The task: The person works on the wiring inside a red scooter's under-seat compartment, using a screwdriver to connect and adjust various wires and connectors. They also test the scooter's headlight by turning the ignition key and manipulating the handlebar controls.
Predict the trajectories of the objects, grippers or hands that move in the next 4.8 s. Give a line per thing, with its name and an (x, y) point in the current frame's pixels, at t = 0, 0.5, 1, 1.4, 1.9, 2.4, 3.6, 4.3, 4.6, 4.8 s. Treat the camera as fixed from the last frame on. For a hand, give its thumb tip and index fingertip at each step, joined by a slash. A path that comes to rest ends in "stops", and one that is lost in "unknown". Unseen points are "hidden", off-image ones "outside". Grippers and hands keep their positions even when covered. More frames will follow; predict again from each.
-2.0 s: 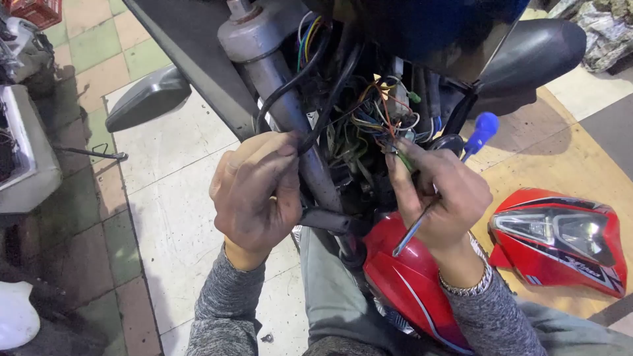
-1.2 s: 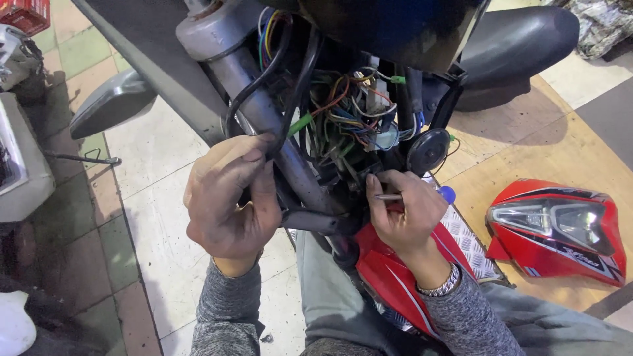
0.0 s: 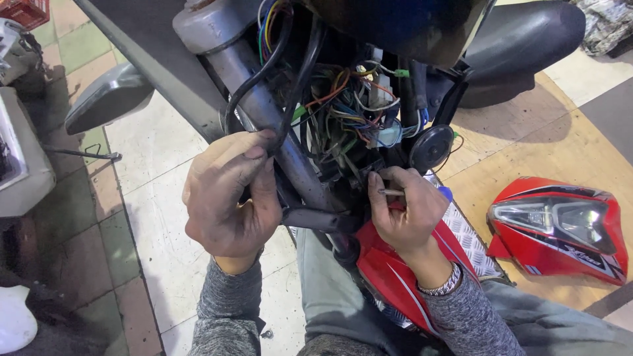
blue-handled screwdriver: (413, 194) (412, 194) (413, 194) (411, 194) (411, 194) (412, 194) (411, 195) (426, 196) (433, 197) (437, 195)
looped black cable: (274, 148) (275, 149) (276, 149) (276, 149) (279, 147) (282, 147) (313, 151) stops
left hand: (262, 155)/(259, 159) (263, 156)/(262, 159) (264, 155)/(263, 157) (265, 157)/(263, 160) (259, 155)/(261, 161) (258, 156)/(257, 158) (279, 180)/(251, 172) (434, 111)/(402, 78) (432, 134)/(391, 99) (427, 179)/(391, 110)
right hand: (373, 173)/(384, 177) (374, 173)/(384, 176) (375, 174)/(386, 176) (375, 173)/(385, 177) (374, 173)/(385, 177) (374, 174)/(385, 177) (376, 175)/(385, 179) (391, 185)/(400, 200) (395, 181)/(405, 204) (390, 176)/(393, 182)

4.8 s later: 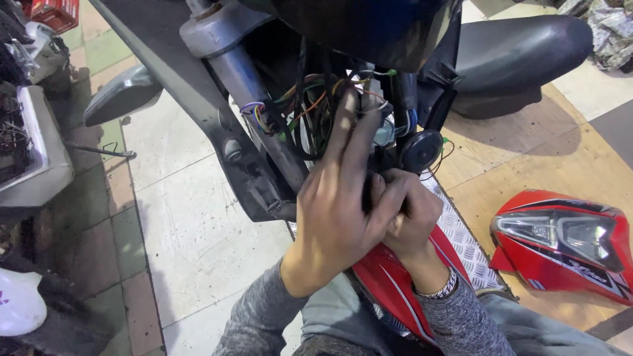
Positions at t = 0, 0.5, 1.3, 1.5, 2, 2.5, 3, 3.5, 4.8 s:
blue-handled screwdriver: (424, 197) (432, 192) (450, 181) (452, 180) (442, 176) (431, 185) (409, 185) (429, 169) (440, 164)
pale green connector with wires: (384, 132) (384, 132) (368, 163) (376, 164) (376, 161) (384, 164) (383, 154) (397, 146) (402, 149)
left hand: (405, 178)/(373, 113) (385, 198)/(386, 185) (346, 192)/(351, 163) (363, 180)/(358, 145) (369, 170)/(364, 145) (373, 172)/(367, 151) (361, 169)/(366, 152) (375, 188)/(380, 175) (387, 203)/(395, 191)
right hand: (379, 178)/(383, 184) (412, 166)/(420, 154) (399, 161)/(395, 158) (411, 154)/(400, 157) (412, 148)/(403, 147) (396, 168)/(404, 151) (378, 162)/(387, 149) (399, 147)/(400, 142) (414, 140)/(405, 153)

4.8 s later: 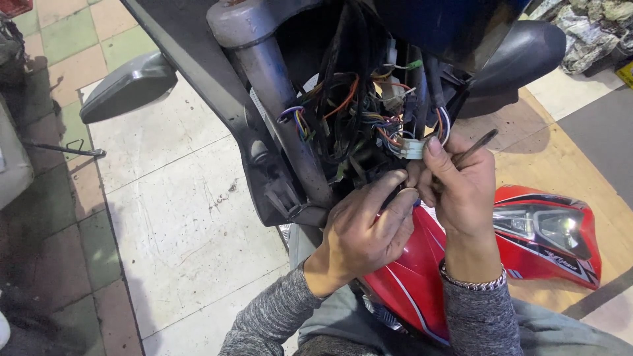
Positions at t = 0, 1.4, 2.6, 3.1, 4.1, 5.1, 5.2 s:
blue-handled screwdriver: (455, 163) (473, 118) hidden hidden hidden hidden hidden
pale green connector with wires: (412, 148) (408, 121) (407, 138) (408, 136) hidden hidden hidden
left hand: (407, 203)/(416, 192) (422, 198)/(417, 186) (416, 211)/(412, 208) (419, 222)/(410, 221) (462, 238)/(448, 229) outside outside
right hand: (430, 139)/(418, 152) (417, 113)/(423, 114) (433, 122)/(427, 135) (438, 116)/(421, 124) (525, 191)/(496, 205) unknown

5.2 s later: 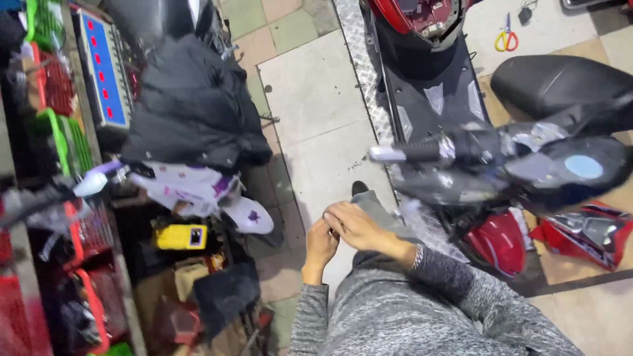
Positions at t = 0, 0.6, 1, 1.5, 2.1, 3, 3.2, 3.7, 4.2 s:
blue-handled screwdriver: hidden (279, 81) (334, 21) outside outside outside outside outside outside
left hand: (335, 227)/(336, 229) (277, 59)/(272, 78) outside outside outside outside outside outside outside
right hand: (327, 217)/(327, 218) (287, 115)/(293, 106) (325, 43)/(325, 43) outside outside outside outside outside outside

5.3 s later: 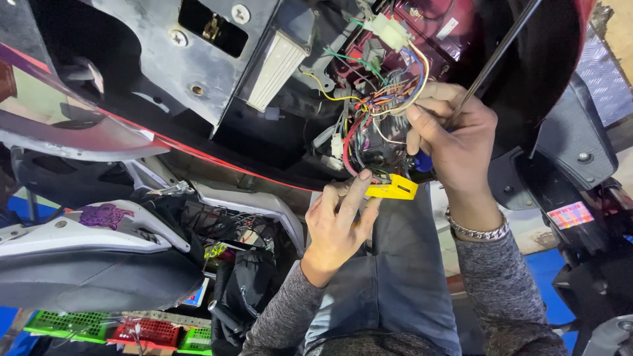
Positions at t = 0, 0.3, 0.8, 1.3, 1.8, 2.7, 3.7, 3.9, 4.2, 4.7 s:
blue-handled screwdriver: (480, 81) (480, 84) (484, 83) (486, 78) (481, 80) (476, 84) (456, 69) (446, 57) (444, 67) (447, 72)
yellow plastic module: (392, 188) (392, 187) (391, 187) (391, 186) (390, 186) (391, 187) (395, 171) (416, 172) stops
cream connector with multicolored wire bundle: (391, 32) (389, 30) (389, 34) (391, 45) (392, 46) (388, 39) (390, 45) (400, 48) (427, 49) (413, 40)
white connector with red wires: hidden hidden hidden hidden hidden hidden hidden (425, 56) (428, 78) (404, 78)
left hand: (374, 196)/(368, 173) (373, 195)/(368, 174) (372, 195)/(368, 174) (373, 192)/(369, 172) (372, 193)/(366, 173) (377, 194)/(363, 174) (374, 190)/(360, 163) (423, 115)/(386, 112) (411, 112)/(411, 100) (386, 104)/(387, 111)
right hand: (406, 108)/(415, 90) (408, 109)/(416, 92) (409, 112)/(421, 97) (405, 108)/(418, 99) (406, 99)/(429, 94) (404, 108)/(423, 95) (397, 102)/(432, 127) (405, 107)/(415, 119) (402, 126)/(402, 112) (396, 114)/(402, 107)

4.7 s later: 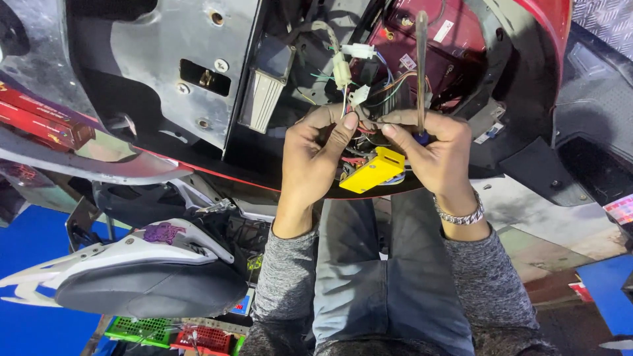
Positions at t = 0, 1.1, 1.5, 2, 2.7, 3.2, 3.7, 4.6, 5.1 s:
blue-handled screwdriver: (421, 79) (437, 66) (433, 75) (468, 86) (491, 101) (478, 98) (440, 78) (343, 87) (341, 118)
cream connector with multicolored wire bundle: (341, 70) (348, 113) (345, 107) (337, 97) (311, 120) (311, 110) (340, 95) (339, 85) (339, 85)
white connector with red wires: (359, 96) (382, 147) (369, 152) (391, 142) (450, 112) (419, 120) (367, 102) (352, 115) (334, 138)
left hand: (357, 117)/(362, 123) (357, 151)/(365, 144) (358, 146)/(364, 141) (357, 139)/(353, 141) (311, 150)/(314, 157) (311, 140)/(294, 119) (340, 137)/(352, 119) (358, 141)/(335, 134) (292, 125)/(303, 119)
right hand: (380, 123)/(385, 116) (386, 100)/(387, 95) (370, 161)/(382, 114) (402, 138)/(393, 135) (466, 112)/(445, 115) (437, 122)/(424, 119) (390, 102)/(379, 104) (384, 115)/(391, 132) (368, 119)/(372, 128)

